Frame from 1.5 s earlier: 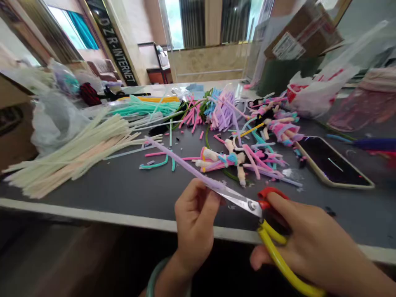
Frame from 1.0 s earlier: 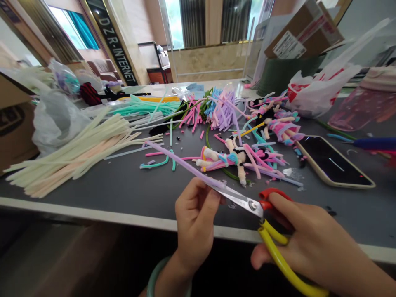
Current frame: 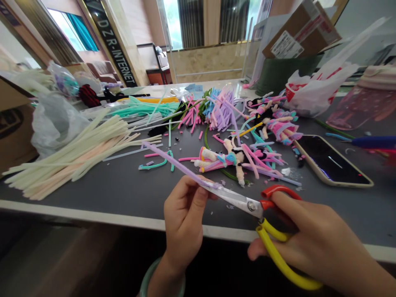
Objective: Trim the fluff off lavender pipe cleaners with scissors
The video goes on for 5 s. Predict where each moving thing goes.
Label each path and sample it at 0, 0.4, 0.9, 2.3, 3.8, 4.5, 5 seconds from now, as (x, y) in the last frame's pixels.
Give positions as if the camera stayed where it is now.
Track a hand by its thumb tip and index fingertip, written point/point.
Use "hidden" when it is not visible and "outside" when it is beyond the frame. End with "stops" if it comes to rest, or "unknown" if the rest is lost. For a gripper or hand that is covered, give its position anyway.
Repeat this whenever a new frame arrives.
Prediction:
lavender pipe cleaner: (186, 170) (181, 172) (178, 174) (178, 173) (181, 170) (186, 169) (187, 167)
left hand: (204, 184)/(212, 186) (207, 187)/(210, 185) (213, 189)/(213, 190) (211, 189)/(211, 191) (220, 196)/(226, 198) (218, 193)/(222, 198) (229, 194)/(233, 200)
right hand: (247, 236)/(270, 222) (246, 237)/(268, 216) (240, 239)/(262, 210) (245, 244)/(263, 218) (242, 259)/(260, 218) (237, 259)/(260, 221) (236, 256)/(259, 220)

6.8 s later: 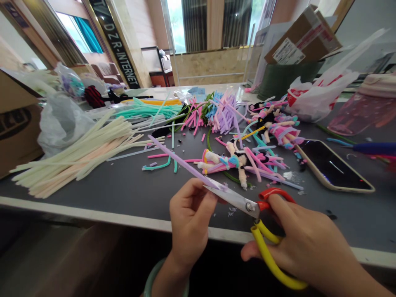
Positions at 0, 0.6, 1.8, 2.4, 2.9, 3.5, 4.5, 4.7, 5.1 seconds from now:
lavender pipe cleaner: (191, 169) (191, 172) (195, 176) (197, 174) (198, 173) (201, 173) (194, 174) stops
left hand: (216, 188)/(220, 190) (222, 192)/(223, 188) (230, 193)/(224, 186) (233, 195)/(229, 191) (233, 192)/(230, 189) (230, 191)/(229, 191) (227, 192)/(227, 189) (225, 190)/(225, 189) (229, 191)/(225, 189)
right hand: (247, 235)/(263, 211) (246, 235)/(264, 209) (245, 249)/(265, 208) (245, 235)/(263, 211) (242, 240)/(262, 211) (244, 246)/(265, 211) (246, 238)/(265, 204) (245, 231)/(265, 203) (246, 229)/(264, 202)

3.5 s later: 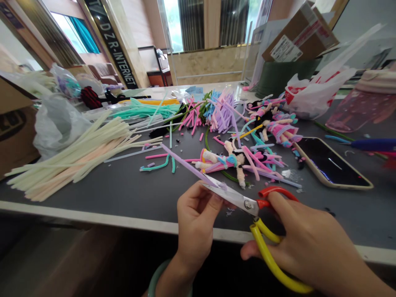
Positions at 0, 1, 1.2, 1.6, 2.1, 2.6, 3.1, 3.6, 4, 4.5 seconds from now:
lavender pipe cleaner: (198, 173) (190, 175) (189, 178) (191, 178) stops
left hand: (227, 191)/(226, 191) (224, 192)/(223, 189) (221, 190)/(222, 189) (225, 191)/(222, 190) (228, 195)/(221, 191) (226, 192)/(218, 190) (225, 193)/(218, 189) (223, 192)/(219, 192) (229, 195)/(229, 195) (227, 195)/(228, 194)
right hand: (241, 247)/(263, 210) (243, 238)/(263, 204) (243, 231)/(263, 202) (243, 229)/(262, 201) (243, 229)/(263, 206) (242, 233)/(262, 206) (244, 240)/(264, 206) (244, 245)/(263, 207) (242, 243)/(264, 206) (244, 242)/(264, 205)

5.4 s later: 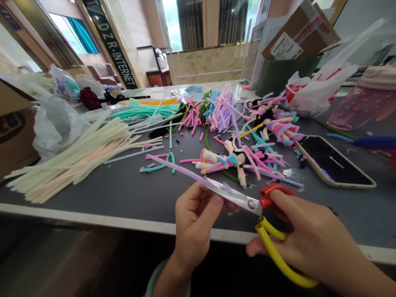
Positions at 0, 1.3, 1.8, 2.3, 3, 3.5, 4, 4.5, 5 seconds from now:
left hand: (223, 194)/(230, 192) (219, 191)/(221, 192) (227, 195)/(225, 191) (227, 195)/(223, 191) (226, 194)/(223, 186) (231, 195)/(232, 193) (233, 198)/(231, 194) (226, 195)/(226, 193) (224, 199)/(225, 196)
right hand: (246, 245)/(264, 206) (238, 252)/(259, 201) (243, 232)/(261, 203) (242, 242)/(263, 206) (242, 249)/(260, 207) (238, 236)/(257, 203) (239, 239)/(260, 208) (237, 234)/(259, 207) (236, 245)/(261, 210)

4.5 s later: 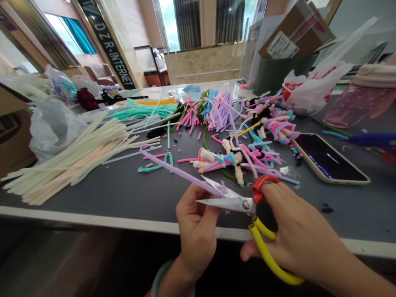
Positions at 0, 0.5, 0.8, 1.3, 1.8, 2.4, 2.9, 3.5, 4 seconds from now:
left hand: (222, 193)/(222, 191) (221, 197)/(221, 194) (221, 196)/(221, 194) (221, 197)/(221, 196) (220, 198)/(222, 196) (221, 197)/(223, 195) (220, 196)/(222, 190) (231, 198)/(233, 195) (230, 195)/(231, 194)
right hand: (234, 232)/(256, 205) (233, 242)/(257, 207) (232, 242)/(256, 211) (235, 251)/(255, 207) (239, 237)/(258, 211) (239, 250)/(259, 213) (239, 253)/(259, 212) (239, 245)/(258, 205) (241, 249)/(259, 206)

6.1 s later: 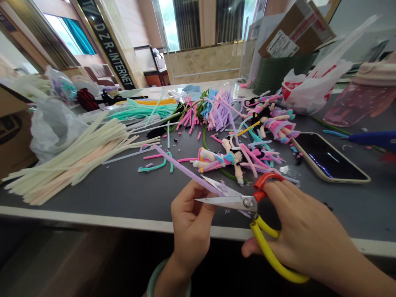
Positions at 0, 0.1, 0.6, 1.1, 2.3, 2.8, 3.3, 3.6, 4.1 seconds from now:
left hand: (219, 191)/(221, 188) (219, 192)/(221, 189) (214, 190)/(217, 189) (215, 192)/(216, 189) (215, 192)/(213, 189) (214, 189)/(212, 187) (224, 194)/(224, 192) stops
right hand: (241, 226)/(259, 203) (240, 229)/(259, 202) (240, 224)/(259, 198) (239, 238)/(262, 202) (244, 239)/(264, 209) (240, 238)/(263, 211) (234, 240)/(259, 205) (238, 247)/(260, 207) (241, 244)/(262, 208)

